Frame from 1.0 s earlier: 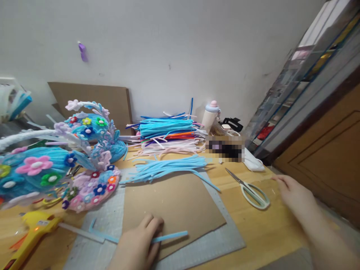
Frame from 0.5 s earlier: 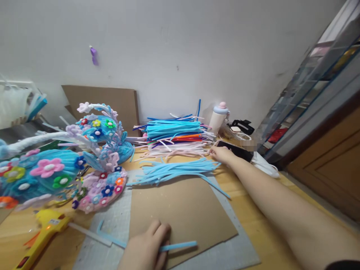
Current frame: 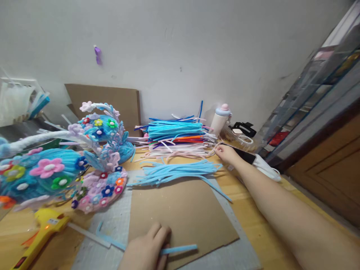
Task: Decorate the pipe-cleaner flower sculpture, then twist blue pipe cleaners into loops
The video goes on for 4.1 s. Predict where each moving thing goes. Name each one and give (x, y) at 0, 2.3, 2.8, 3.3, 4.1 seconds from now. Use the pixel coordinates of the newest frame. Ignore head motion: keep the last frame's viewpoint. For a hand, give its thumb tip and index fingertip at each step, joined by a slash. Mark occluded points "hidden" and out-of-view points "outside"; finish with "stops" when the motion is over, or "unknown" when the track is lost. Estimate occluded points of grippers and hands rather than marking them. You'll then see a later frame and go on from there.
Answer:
light blue pipe cleaner: (164, 251) (158, 233) (162, 233) (182, 244) (178, 238)
right hand: (213, 150)/(214, 151) (188, 223)/(186, 219) (198, 222)/(197, 226) (197, 236)/(192, 235) (179, 243)/(180, 256)

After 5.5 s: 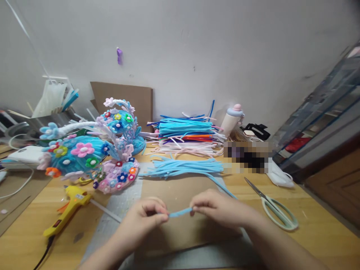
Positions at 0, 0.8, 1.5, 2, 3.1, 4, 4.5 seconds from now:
light blue pipe cleaner: (179, 214) (148, 226) (122, 236) (120, 237) (111, 254) (105, 258) (129, 229)
light blue pipe cleaner: hidden hidden hidden (233, 198) (206, 243) (205, 245) (207, 245)
left hand: (170, 218)/(166, 223) (157, 201)/(157, 203) (170, 197)/(178, 190) (173, 191)/(171, 192) (182, 200)/(178, 202) (178, 203)/(178, 203) (173, 208)/(184, 204)
right hand: (195, 210)/(193, 219) (190, 177)/(188, 177) (180, 172)/(179, 173) (186, 183)/(182, 184) (182, 196)/(184, 206) (182, 198)/(183, 209) (182, 199)/(184, 205)

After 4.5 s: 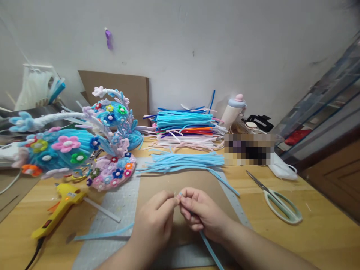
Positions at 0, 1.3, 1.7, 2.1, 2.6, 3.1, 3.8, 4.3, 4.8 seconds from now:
light blue pipe cleaner: (121, 232) (124, 210) (119, 221) (118, 213) (100, 252) (117, 228) (105, 249) (115, 234) outside
light blue pipe cleaner: (209, 248) (220, 246) (195, 218) (221, 246) (185, 253) (204, 250) (217, 265) outside (224, 208)
left hand: (170, 206)/(182, 202) (173, 211)/(174, 219) (180, 213)/(172, 226) (176, 215)/(175, 222) (186, 242)/(175, 254) (173, 249)/(177, 253) (192, 264)/(178, 269) (178, 252)/(179, 260) (187, 248)/(174, 261)
right hand: (181, 196)/(182, 202) (183, 210)/(185, 218) (181, 221)/(186, 227) (181, 213)/(184, 218) (192, 261)/(196, 269) (192, 245)/(195, 251) outside (190, 254)/(192, 251) (188, 256)/(190, 263)

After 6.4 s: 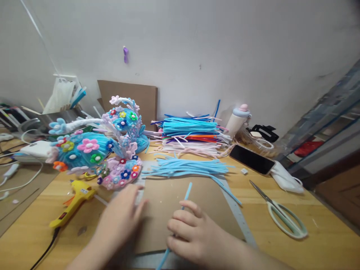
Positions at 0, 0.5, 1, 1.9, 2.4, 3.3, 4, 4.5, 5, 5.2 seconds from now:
light blue pipe cleaner: (170, 248) (171, 251) (171, 238) (149, 236) (147, 235) (154, 248) (154, 250) (152, 254) (164, 234) (168, 227)
light blue pipe cleaner: hidden hidden hidden hidden (189, 193) (180, 202) (183, 204) (183, 205) (185, 208) (210, 243)
yellow hot glue gun: (78, 197) (59, 195) (39, 193) (45, 192) stops
right hand: (176, 244)/(172, 243) (177, 246)/(171, 247) (175, 242)/(168, 244) (177, 168)/(177, 169) (192, 197)/(189, 196) (184, 206)/(179, 205) (182, 207)/(182, 210) (183, 205)/(185, 213) (184, 203)/(187, 213) (185, 202)/(187, 210)

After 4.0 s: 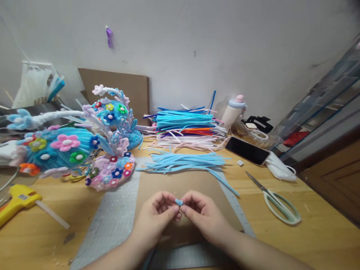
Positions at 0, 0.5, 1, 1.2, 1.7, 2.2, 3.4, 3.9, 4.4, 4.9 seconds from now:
light blue pipe cleaner: (149, 258) (147, 262) (161, 237) (165, 229) (174, 212) (148, 263) hidden hidden (158, 246) hidden
light blue pipe cleaner: (181, 202) (180, 204) (182, 206) (211, 243) (213, 242) (221, 251) (192, 228) (208, 237) (182, 226) (215, 244)
left hand: (184, 206)/(177, 203) (182, 206)/(177, 208) (176, 212)/(182, 211) (174, 214)/(185, 207) (172, 218)/(185, 209) (178, 215)/(179, 219) (175, 223)/(176, 228) (176, 224)/(179, 225) (183, 226)/(178, 230) (182, 216)/(180, 226)
right hand: (179, 207)/(180, 209) (180, 204)/(183, 212) (182, 202)/(185, 212) (183, 200)/(185, 208) (179, 212)/(183, 214) (187, 216)/(188, 217) (183, 220)/(184, 232) (185, 222)/(183, 222) (187, 231)/(190, 237) (185, 221)/(187, 221)

